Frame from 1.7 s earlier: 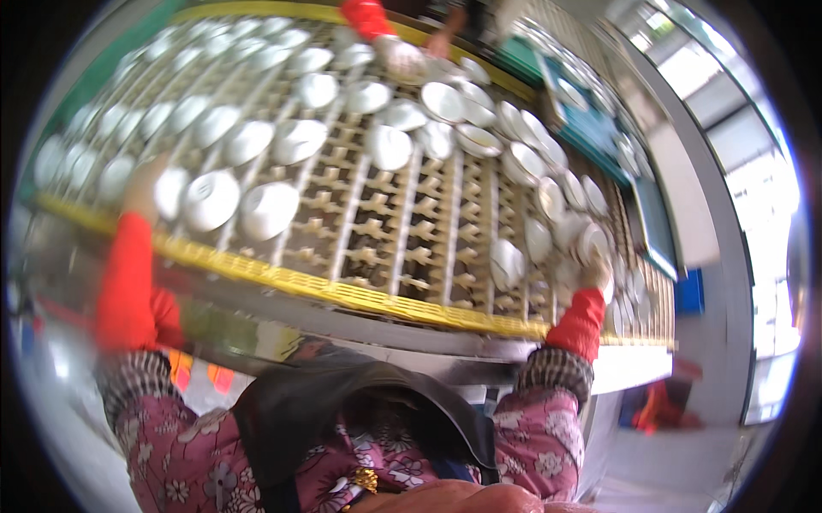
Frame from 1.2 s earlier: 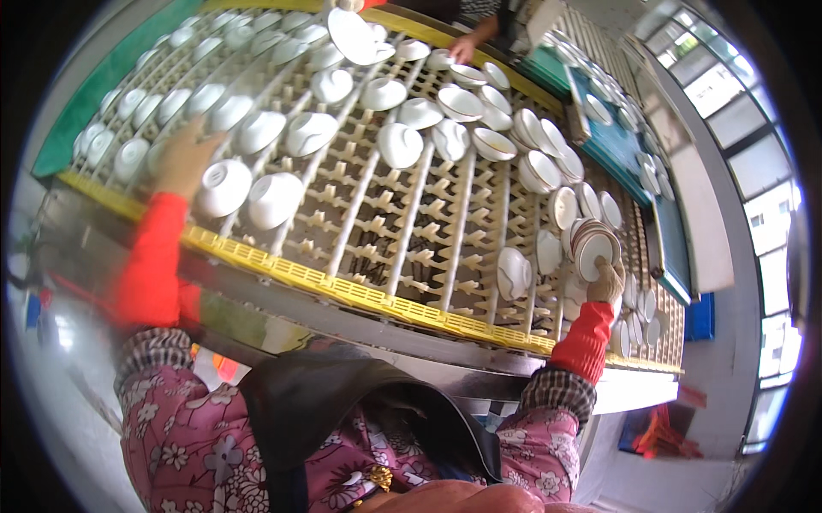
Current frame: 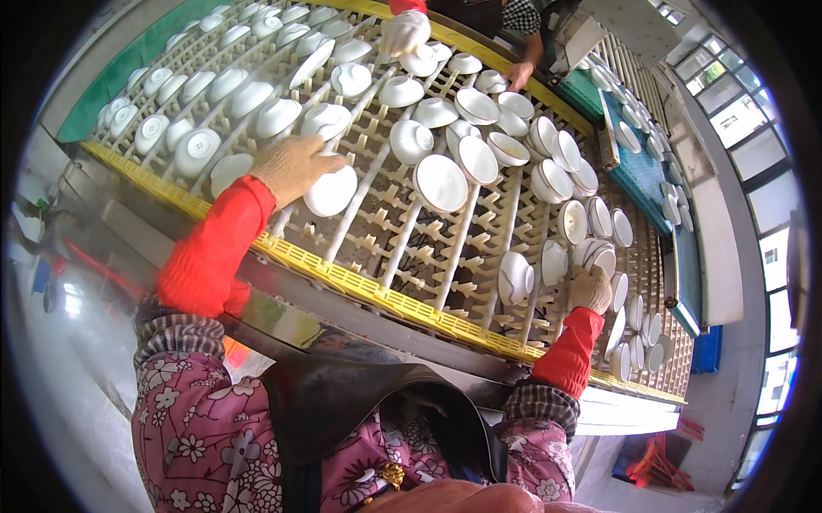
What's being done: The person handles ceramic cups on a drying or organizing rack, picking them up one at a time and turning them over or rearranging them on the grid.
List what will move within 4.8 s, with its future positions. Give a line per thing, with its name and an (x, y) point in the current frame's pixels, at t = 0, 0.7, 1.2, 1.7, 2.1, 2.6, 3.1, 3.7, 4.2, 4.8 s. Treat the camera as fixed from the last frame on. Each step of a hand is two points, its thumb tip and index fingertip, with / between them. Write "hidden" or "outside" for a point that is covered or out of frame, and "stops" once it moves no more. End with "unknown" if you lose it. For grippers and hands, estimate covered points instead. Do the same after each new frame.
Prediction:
white ceramic bowl: (441, 183) (414, 159) (394, 141) (367, 119) stops
white ceramic bowl: (477, 159) (477, 159) (477, 159) (458, 150) (431, 186) (445, 184) stops
white ceramic bowl: (598, 260) (555, 253) (419, 189) (410, 197) (402, 204) stops
white ceramic bowl: hidden (595, 267) (595, 267) (595, 258) (587, 252) (567, 249) (488, 195) stops
white ceramic bowl: hidden (560, 179) (560, 179) (560, 179) (560, 179) (560, 179) (560, 179) (545, 206) (579, 232) (533, 177)
white ceramic bowl: hidden hidden hidden hidden hidden hidden hidden hidden (530, 214) (489, 239)
white ceramic bowl: (573, 222) (573, 222) (573, 222) (573, 222) (573, 222) (573, 222) (573, 222) (573, 222) (562, 217) (551, 212)
left hand: (340, 185)/(328, 175) (428, 162)/(423, 156) (392, 136)/(376, 121) (443, 198)/(424, 177) (436, 177)/(425, 169) (428, 286)/(436, 244) (447, 311)/(459, 276) (457, 291)/(461, 259) (480, 250)/(495, 226) (486, 245)/(472, 242)
right hand: (572, 282)/(582, 290) (551, 262)/(547, 262) (436, 240)/(435, 228) (560, 279)/(578, 275) (550, 262)/(560, 273) (549, 248)/(560, 241) (546, 200)/(550, 193) (514, 224)/(515, 228) (548, 247)/(583, 227) (524, 237)/(528, 237)

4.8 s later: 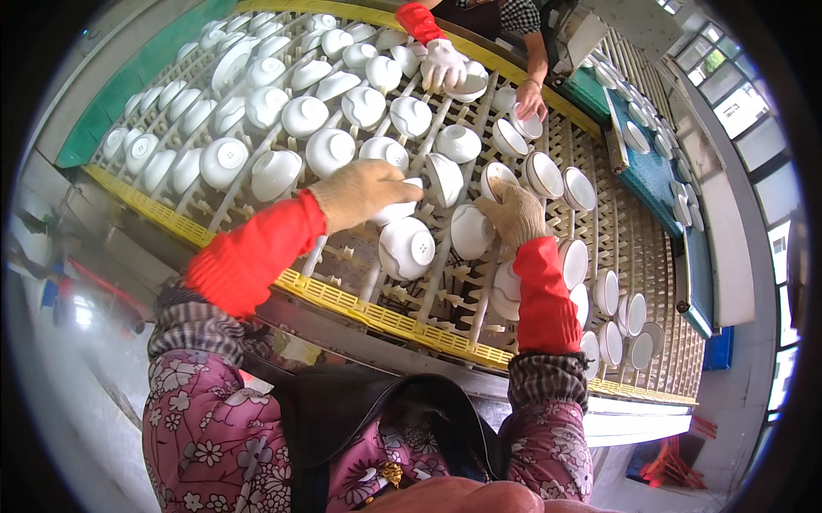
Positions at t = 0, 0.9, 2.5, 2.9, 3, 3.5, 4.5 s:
white ceramic bowl: (396, 205) (294, 195) stops
white ceramic bowl: (498, 182) (519, 200) (529, 220) stops
white ceramic bowl: hidden hidden (567, 253) (600, 273) (606, 277) (603, 289) (600, 202)
white ceramic bowl: hidden (503, 276) (502, 280) (494, 264) stops
left hand: (411, 219)/(401, 218) (404, 211)/(392, 169) (513, 301)/(519, 254) (524, 284)/(534, 253) (511, 317)/(528, 285) (518, 264)/(520, 218) (485, 308)/(493, 250)
right hand: (475, 215)/(485, 218) (528, 220)/(534, 198) (530, 275)/(538, 282) (581, 280)/(595, 261) (588, 281)/(597, 262) (584, 283)/(588, 267) (580, 226)/(576, 223)

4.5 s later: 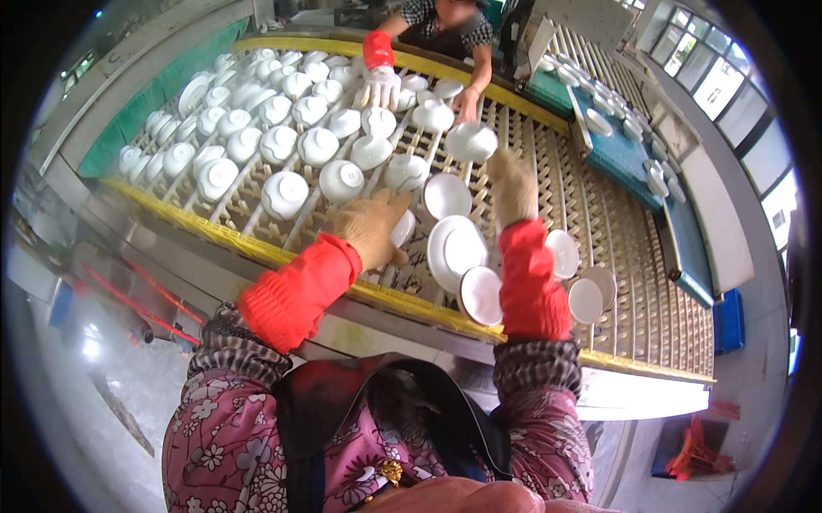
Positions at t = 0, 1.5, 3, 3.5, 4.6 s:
white ceramic bowl: (471, 141) (408, 168) (408, 168) (408, 168) hidden
white ceramic bowl: (447, 198) (458, 191) (468, 195) (468, 195) hidden
white ceramic bowl: (399, 227) (276, 191) hidden hidden hidden
white ceramic plate: (457, 253) (457, 253) (322, 199) (331, 189) (331, 189)
white ceramic bowl: (482, 295) (482, 295) (486, 282) (518, 279) hidden
left hand: (400, 274)/(400, 218) (269, 228)/(256, 193) (320, 203)/(290, 185) (477, 324)/(490, 266) (528, 307)/(518, 302)
right hand: (489, 185)/(486, 182) (460, 204)/(466, 187) (461, 255)/(454, 246) (523, 275)/(537, 274) (549, 217)/(543, 202)

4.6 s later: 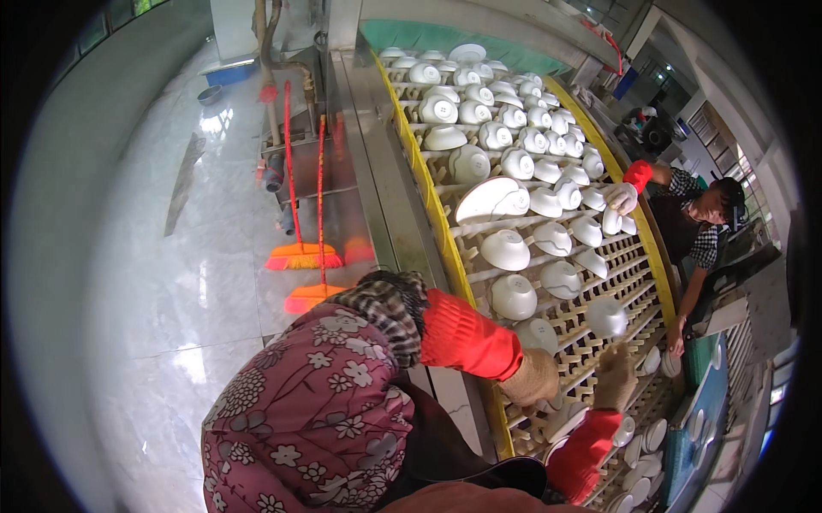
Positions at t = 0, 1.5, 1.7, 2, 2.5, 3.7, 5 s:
white ceramic bowl: hidden (586, 412) (578, 340) (584, 327) (584, 327) (584, 327) hidden
white ceramic bowl: hidden (513, 376) (513, 376) (514, 391) (535, 392) (585, 421) (585, 421)
white ceramic bowl: hidden hidden (591, 465) (593, 464) (608, 389) (596, 381) hidden
white ceramic bowl: hidden hidden hidden hidden hidden (631, 446) (613, 399)
left hand: (524, 420)/(521, 408) (562, 293)/(565, 270) (542, 326)/(551, 295) (485, 418)/(536, 389) (524, 409)/(548, 374) (557, 397)/(594, 365) (573, 334)/(575, 316)
right hand: (604, 372)/(611, 357) (575, 425)/(593, 415) (578, 390)/(597, 381) (555, 464)/(579, 460) (614, 413)/(620, 410) (628, 447)/(625, 448) (642, 392)/(631, 388)

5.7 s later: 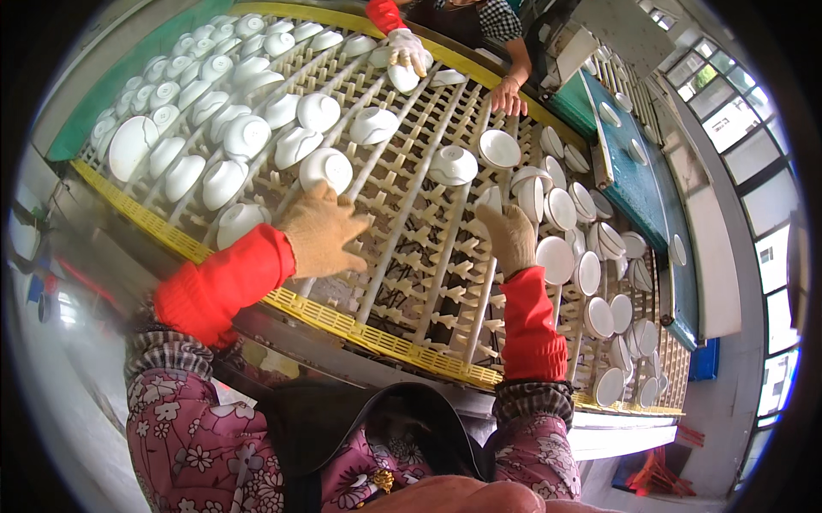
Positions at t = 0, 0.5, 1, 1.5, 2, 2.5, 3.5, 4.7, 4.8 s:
white ceramic bowl: (489, 205) (398, 168) (398, 168) (398, 168) (398, 168) (398, 168) (398, 168) hidden hidden
white ceramic bowl: hidden (524, 177) (463, 211) (427, 265) (287, 213) (301, 202) hidden hidden hidden
white ceramic bowl: hidden hidden hidden hidden hidden (534, 313) (531, 267) (454, 197) (454, 197)
left hand: (355, 283)/(352, 239) (358, 276)/(347, 240) (392, 284)/(411, 218) (413, 316)/(400, 279) (273, 220)/(241, 196) (446, 341)/(485, 293) (328, 223)/(303, 203) (382, 240)/(371, 234) (404, 245)/(390, 224)
right hand: (475, 230)/(480, 230) (481, 201)/(502, 188) (442, 237)/(448, 248) (527, 222)/(536, 227) (509, 248)/(515, 257) (526, 292)/(522, 286) (527, 273)/(525, 257) (473, 247)/(471, 231) (523, 272)/(521, 258)

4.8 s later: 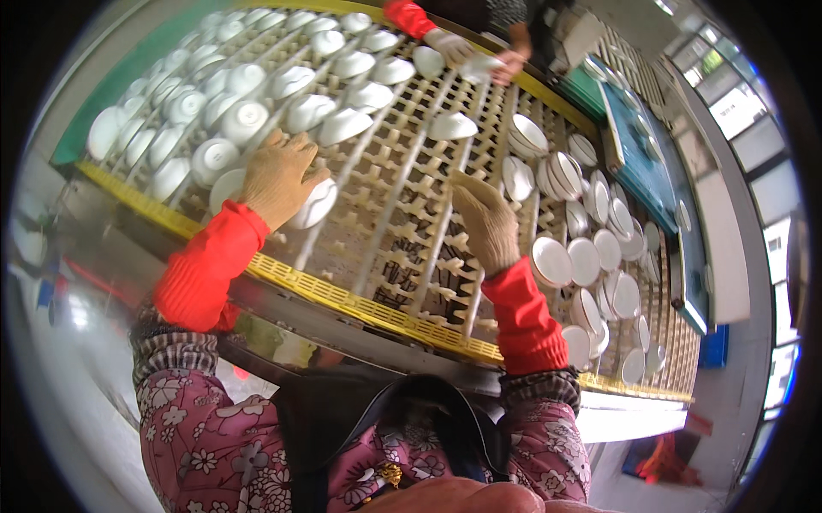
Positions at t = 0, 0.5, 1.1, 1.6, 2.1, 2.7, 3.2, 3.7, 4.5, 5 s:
white ceramic bowl: (550, 262) (544, 255) (407, 167) (377, 153) (372, 152) (354, 150) (354, 150) (354, 150) hidden hidden
white ceramic bowl: (582, 260) (582, 260) (576, 249) (557, 246) (468, 226) (468, 226) (468, 226) (468, 226) (468, 226) hidden
white ceramic bowl: hidden hidden hidden hidden (583, 300) (559, 293) (558, 290) (547, 274) (374, 178) (376, 172)
white ceramic bowl: hidden hidden hidden hidden (617, 288) (590, 272) (597, 262) (509, 199) (509, 199) hidden
left hand: (320, 193)/(310, 175) (507, 297)/(521, 257) (416, 181)/(409, 163) (369, 193)/(356, 165) (369, 192)/(362, 155) (521, 312)/(518, 307) (532, 315)/(528, 311) (537, 314)/(529, 304) (366, 197)/(365, 169) (468, 218)/(454, 180)
right hand: (451, 213)/(451, 200) (544, 284)/(564, 277) (534, 266)/(540, 269) (532, 252)/(537, 249) (535, 235)/(532, 225) (593, 289)/(592, 277) (606, 255)/(607, 240) (532, 207)/(542, 184) (572, 306)/(581, 281) (568, 314)/(582, 282)

